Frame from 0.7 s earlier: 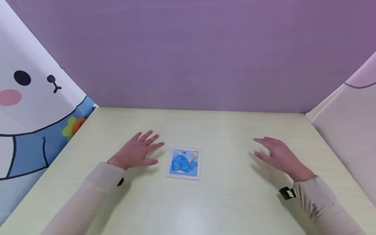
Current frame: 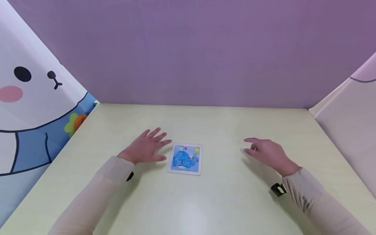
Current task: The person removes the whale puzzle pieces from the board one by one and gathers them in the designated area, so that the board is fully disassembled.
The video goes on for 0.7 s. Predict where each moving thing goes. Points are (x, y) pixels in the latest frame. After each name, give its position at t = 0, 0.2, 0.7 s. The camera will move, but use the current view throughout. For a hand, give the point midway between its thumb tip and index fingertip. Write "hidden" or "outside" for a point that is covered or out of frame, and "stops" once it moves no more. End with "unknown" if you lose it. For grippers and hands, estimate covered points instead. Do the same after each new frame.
right hand: (244, 147) (242, 147) (233, 149)

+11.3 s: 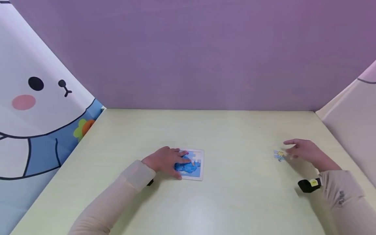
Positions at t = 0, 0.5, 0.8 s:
right hand: (283, 148) (264, 140) (247, 143)

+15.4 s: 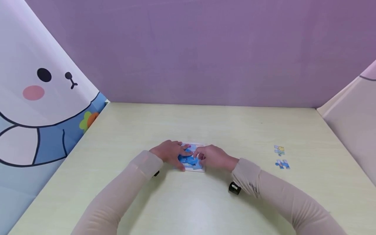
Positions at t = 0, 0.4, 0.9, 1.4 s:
blue corner puzzle piece: (198, 163) (197, 164) (207, 166) (225, 162)
right hand: (196, 161) (195, 159) (206, 161) (224, 157)

